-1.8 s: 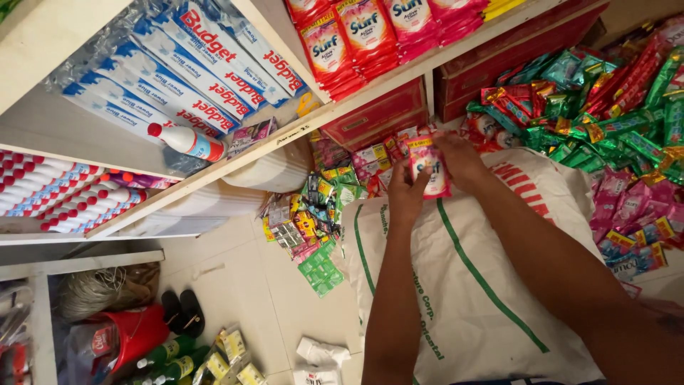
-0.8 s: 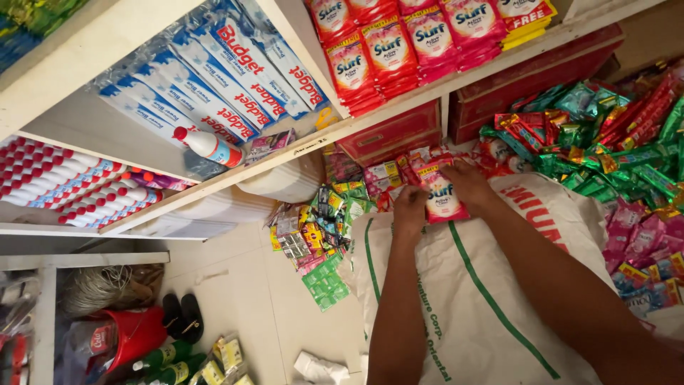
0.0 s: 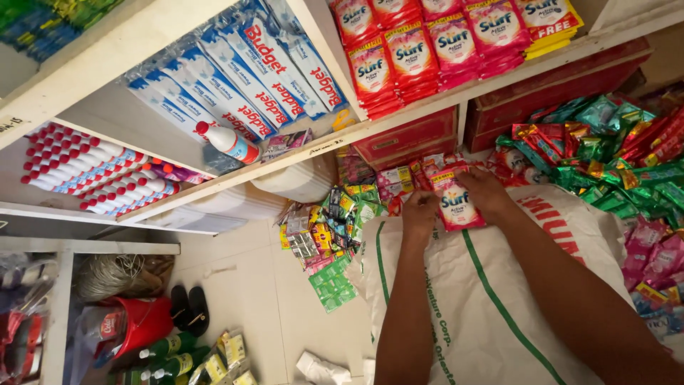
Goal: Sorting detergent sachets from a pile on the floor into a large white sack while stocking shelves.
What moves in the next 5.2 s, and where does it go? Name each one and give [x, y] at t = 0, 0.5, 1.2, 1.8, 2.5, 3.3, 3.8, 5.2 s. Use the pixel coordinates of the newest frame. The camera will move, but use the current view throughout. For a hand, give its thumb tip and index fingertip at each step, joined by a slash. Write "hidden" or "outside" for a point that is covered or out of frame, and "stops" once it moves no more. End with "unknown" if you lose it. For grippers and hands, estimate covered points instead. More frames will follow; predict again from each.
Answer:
pink Surf detergent sachet bundle: [455, 200] [443, 204] [417, 185] [429, 193] [425, 201] [421, 197] [439, 209] [495, 75]
left hand: [439, 193]/[437, 195] [425, 181]/[438, 181] [390, 183]/[403, 174] [401, 180]/[415, 176] [395, 192]/[415, 181] [404, 196]/[431, 188] [401, 191]/[436, 185] [474, 104]/[479, 110]
right hand: [454, 169]/[454, 179] [448, 174]/[448, 176] [433, 191]/[435, 188] [438, 202]/[440, 200] [447, 194]/[457, 185] [414, 212]/[424, 180] [442, 190]/[440, 179] [512, 47]/[510, 35]

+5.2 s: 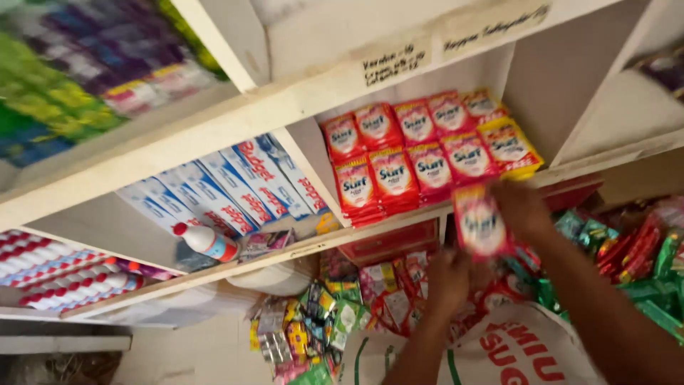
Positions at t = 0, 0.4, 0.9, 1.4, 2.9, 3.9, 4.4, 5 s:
pink Surf detergent sachet bundle: [480, 221] [452, 141] [448, 141] [456, 145] [456, 145] [456, 145] [456, 145] hidden
left hand: [464, 251]/[469, 257] [462, 206]/[467, 215] [454, 320]/[457, 317] [455, 309]/[459, 307] [450, 345]/[448, 338] [450, 349]/[448, 340] [450, 350]/[448, 342] [457, 353]/[453, 343]
right hand: [493, 202]/[489, 191] [459, 123]/[456, 119] [449, 141]/[435, 124] [475, 333]/[467, 320] [453, 356]/[444, 333] [450, 349]/[440, 337] [450, 343]/[442, 341] [453, 341]/[446, 336]

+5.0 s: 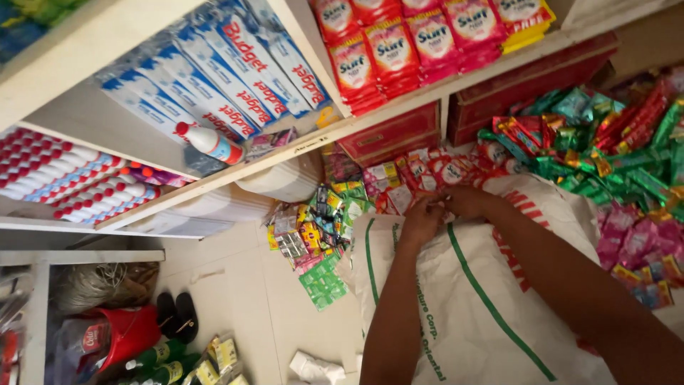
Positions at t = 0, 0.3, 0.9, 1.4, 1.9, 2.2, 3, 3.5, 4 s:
pink Surf detergent sachet bundle: hidden hidden hidden hidden [468, 186] [458, 190] [436, 145] [446, 176] [433, 177]
left hand: [446, 204]/[443, 199] [428, 195]/[432, 195] [427, 143]/[428, 145] [436, 194]/[427, 193] [468, 215]/[468, 208] [453, 205]/[450, 202] [420, 151]/[427, 132] [437, 168]/[435, 180] [422, 170]/[419, 166]
right hand: [444, 202]/[438, 200] [459, 191]/[453, 188] [444, 141]/[449, 141] [468, 178]/[471, 177] [472, 207]/[466, 208] [476, 198]/[477, 199] [456, 133]/[455, 133] [446, 156]/[448, 152] [438, 166]/[438, 166]

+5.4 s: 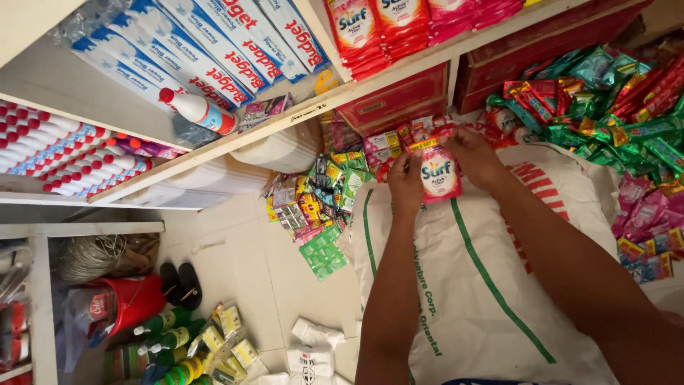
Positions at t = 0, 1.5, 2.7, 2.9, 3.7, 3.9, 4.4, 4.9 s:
pink Surf detergent sachet bundle: [436, 171] [435, 165] [416, 162] [419, 170] [420, 171] [422, 173] [424, 171] [441, 159]
left hand: [417, 151]/[421, 164] [425, 151]/[425, 150] [389, 153]/[400, 149] [393, 154]/[408, 152] [388, 146]/[409, 144] [390, 150]/[411, 150] [389, 150]/[413, 148] [388, 151]/[412, 142]
right hand: [439, 140]/[444, 146] [436, 154]/[438, 154] [429, 174]/[434, 173] [427, 173]/[432, 173] [423, 179]/[434, 181] [428, 173]/[434, 178] [431, 170]/[433, 177] [442, 149]/[442, 156]

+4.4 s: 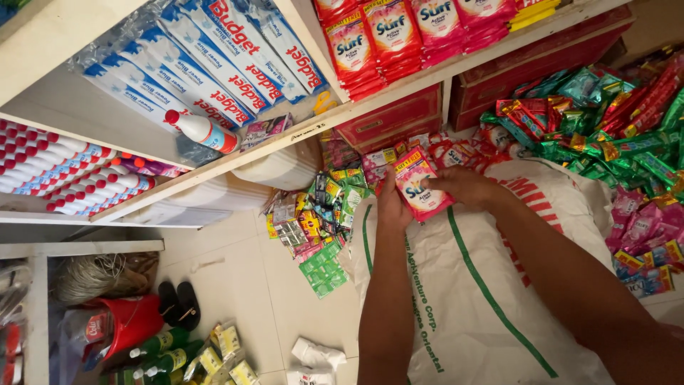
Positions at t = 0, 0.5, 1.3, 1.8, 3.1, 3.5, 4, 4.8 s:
pink Surf detergent sachet bundle: [420, 185] [436, 175] [425, 177] [418, 179] [440, 186] [458, 173] [454, 138] outside
left hand: [385, 165]/[409, 162] [384, 166]/[408, 157] [395, 197]/[404, 166] [401, 178]/[425, 165] [407, 180]/[428, 166] [444, 188]/[444, 193] [440, 159]/[451, 162] [426, 46]/[438, 61]
right hand: [427, 184]/[429, 190] [437, 163]/[437, 170] [397, 201]/[405, 165] [424, 191]/[434, 157] [455, 154]/[459, 152] [476, 139]/[477, 143] [479, 95]/[469, 99] outside

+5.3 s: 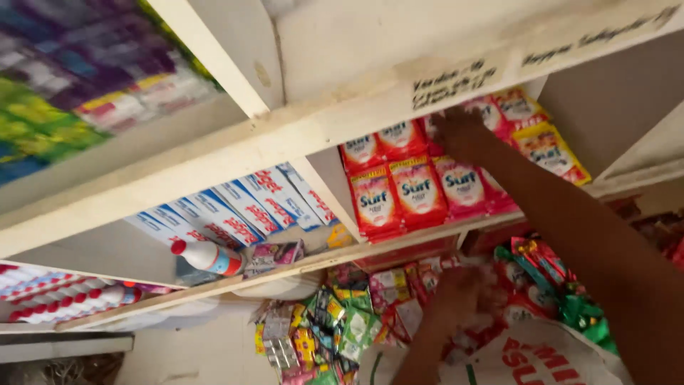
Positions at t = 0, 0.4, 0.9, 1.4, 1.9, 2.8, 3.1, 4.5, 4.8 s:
left hand: [486, 274]/[490, 278] [474, 331]/[477, 333] [476, 339]/[482, 343] [478, 337]/[484, 339] [486, 358]/[484, 353] [495, 379]/[488, 378] [490, 374]/[485, 372] [455, 306]/[457, 298] [466, 311]/[463, 300]
right hand: [438, 137]/[435, 120] [441, 140]/[429, 122] [476, 136]/[473, 118] [440, 145]/[431, 124] [484, 342]/[475, 341] [497, 372]/[503, 377] [499, 379]/[504, 379] [468, 306]/[474, 306] [469, 285]/[466, 297]

